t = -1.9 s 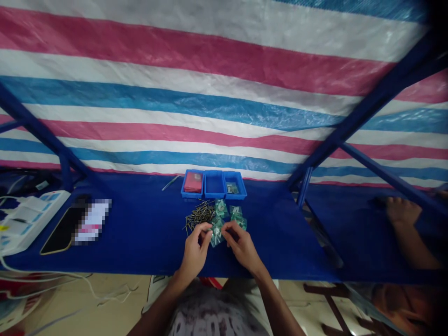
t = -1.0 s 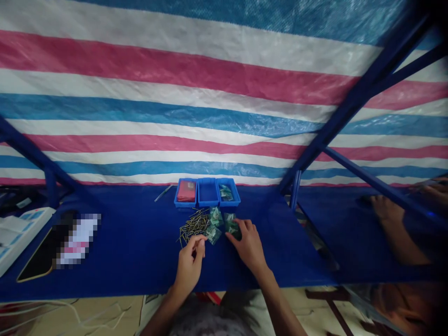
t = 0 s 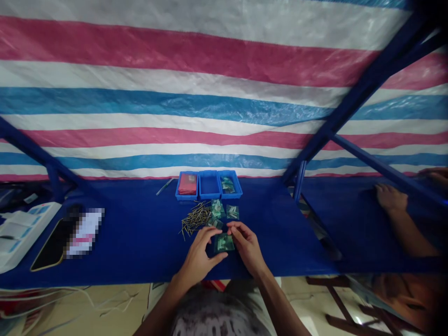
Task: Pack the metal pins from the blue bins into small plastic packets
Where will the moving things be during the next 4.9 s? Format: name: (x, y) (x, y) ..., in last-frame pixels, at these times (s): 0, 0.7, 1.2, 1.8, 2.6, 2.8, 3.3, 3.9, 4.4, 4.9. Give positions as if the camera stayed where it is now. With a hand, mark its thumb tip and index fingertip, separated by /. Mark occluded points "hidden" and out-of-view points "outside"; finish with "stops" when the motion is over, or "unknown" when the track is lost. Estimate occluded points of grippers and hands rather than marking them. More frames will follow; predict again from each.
small green plastic packet: (224, 243) (219, 230) (216, 233) (220, 229) (217, 235) (216, 239) (216, 231) (217, 232) (221, 221) (227, 185)
left hand: (223, 250)/(222, 233) (214, 239)/(215, 231) (209, 235)/(209, 245) (214, 242)/(221, 231) (211, 239)/(214, 233) (212, 246)/(219, 230) (210, 234)/(208, 246) (211, 238)/(217, 232) (210, 234)/(211, 226) (210, 234)/(213, 229)
right hand: (233, 228)/(228, 226) (227, 230)/(226, 231) (228, 231)/(229, 221) (224, 233)/(224, 224) (222, 234)/(224, 225) (221, 234)/(222, 230) (224, 237)/(224, 227) (225, 232)/(224, 226) (231, 221)/(229, 223) (244, 192)/(246, 188)

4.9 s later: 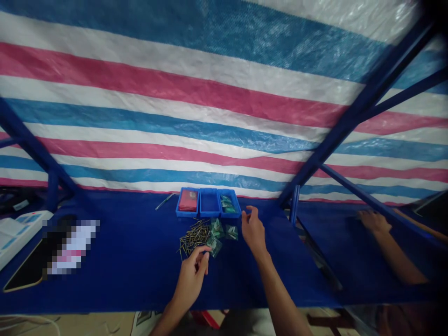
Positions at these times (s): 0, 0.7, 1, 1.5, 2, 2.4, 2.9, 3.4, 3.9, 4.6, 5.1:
small green plastic packet: (232, 232) (231, 241) (217, 255) (214, 250) (216, 254) (216, 251) (218, 254) (217, 248) (216, 248) (217, 254) (217, 250)
left hand: (209, 253)/(211, 248) (213, 257)/(213, 247) (216, 263)/(218, 249) (211, 254)/(209, 270) (210, 254)/(214, 266) (213, 258)/(212, 242) (215, 258)/(214, 266) (213, 256)/(214, 249) (214, 259)/(215, 249) (210, 253)/(211, 246) (212, 253)/(213, 253)
right hand: (243, 211)/(245, 206) (237, 232)/(232, 239) (224, 246)/(223, 247) (222, 252)/(221, 248) (223, 254)/(222, 252) (225, 251)/(224, 247) (227, 249)/(224, 253) (228, 248)/(223, 251) (226, 253)/(224, 258) (226, 249)/(227, 253) (223, 250)/(221, 251)

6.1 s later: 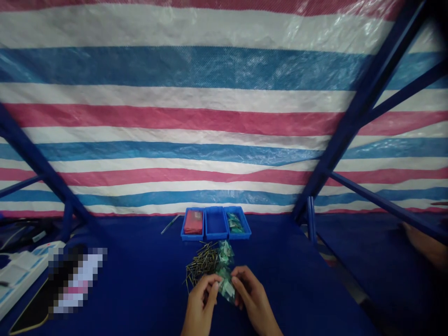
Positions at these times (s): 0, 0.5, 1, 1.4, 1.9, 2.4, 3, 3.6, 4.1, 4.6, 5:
left hand: (217, 283)/(220, 278) (218, 285)/(219, 278) (220, 285)/(221, 286) (215, 284)/(221, 279) (216, 283)/(218, 276) (217, 284)/(220, 295) (221, 291)/(222, 288) (217, 285)/(221, 283) (223, 293)/(225, 284) (218, 284)/(212, 299) (215, 280)/(210, 300)
right hand: (234, 277)/(231, 278) (232, 279)/(230, 279) (233, 280)/(228, 280) (236, 277)/(230, 279) (235, 278)/(232, 274) (232, 280)/(231, 282) (234, 277)/(229, 282) (232, 281)/(230, 283) (236, 275)/(234, 282) (227, 304)/(223, 285) (226, 297)/(219, 286)

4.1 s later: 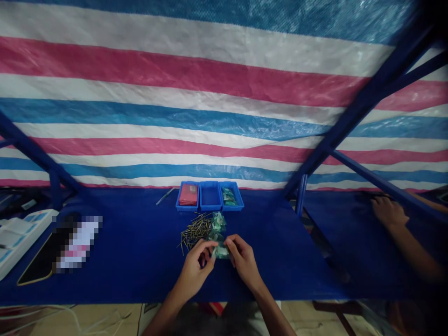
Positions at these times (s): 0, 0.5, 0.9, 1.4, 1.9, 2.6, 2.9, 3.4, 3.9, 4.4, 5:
small green plastic packet: (215, 235) (215, 235) (215, 235) (215, 235) (215, 235) (218, 238) (220, 235) (222, 250) (214, 255) (216, 254) (214, 249)
small green plastic packet: (221, 252) (214, 247) (212, 248) (232, 200) (229, 198) hidden hidden hidden hidden hidden hidden
left hand: (216, 254)/(218, 247) (211, 247)/(206, 258) (208, 244)/(204, 259) (209, 246)/(214, 256) (211, 247)/(214, 257) (211, 247)/(215, 258) (214, 249)/(217, 258) (217, 255)/(218, 254) (208, 244)/(211, 241) (215, 254)/(215, 249) (208, 244)/(211, 246)
right hand: (228, 240)/(226, 246) (219, 262)/(216, 248) (218, 257)/(212, 249) (240, 205)/(235, 198) (221, 229)/(219, 219) (224, 223)/(224, 216) (232, 219)/(228, 218) (224, 239)/(221, 245) (220, 254)/(216, 251) (225, 245)/(220, 249) (219, 253)/(219, 247)

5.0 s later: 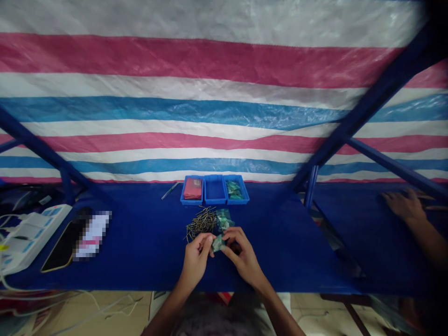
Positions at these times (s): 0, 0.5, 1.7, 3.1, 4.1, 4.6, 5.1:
left hand: (213, 238)/(216, 239) (218, 247)/(219, 234) (216, 244)/(219, 238) (216, 243)/(215, 236) (209, 236)/(214, 234) (214, 247)/(219, 237) (212, 238)/(209, 226)
right hand: (223, 246)/(223, 241) (228, 241)/(227, 239) (229, 240)/(225, 239) (228, 240)/(227, 236) (222, 244)/(220, 238) (226, 234)/(225, 235) (218, 250)/(213, 241)

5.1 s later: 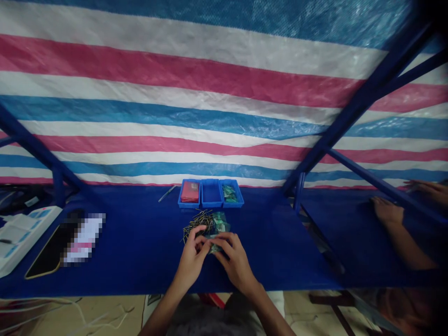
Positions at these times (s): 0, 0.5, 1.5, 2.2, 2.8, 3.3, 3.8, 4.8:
small green plastic packet: (214, 245) (236, 192) hidden hidden hidden hidden hidden hidden
small green plastic packet: (221, 223) (221, 223) (220, 229) (212, 245) (211, 241) (211, 248) (217, 249) (213, 251)
left hand: (210, 238)/(206, 227) (203, 242)/(205, 237) (207, 245)/(209, 233) (209, 240)/(211, 250) (210, 244)/(210, 254) (208, 243)/(214, 250) (208, 251)/(215, 248) (207, 241)/(207, 239)
right hand: (216, 250)/(211, 241) (243, 198)/(240, 194) (228, 229)/(225, 229) (219, 248)/(216, 245) (222, 244)/(220, 237) (219, 250)/(213, 245) (225, 245)/(223, 244) (218, 252)/(216, 247)

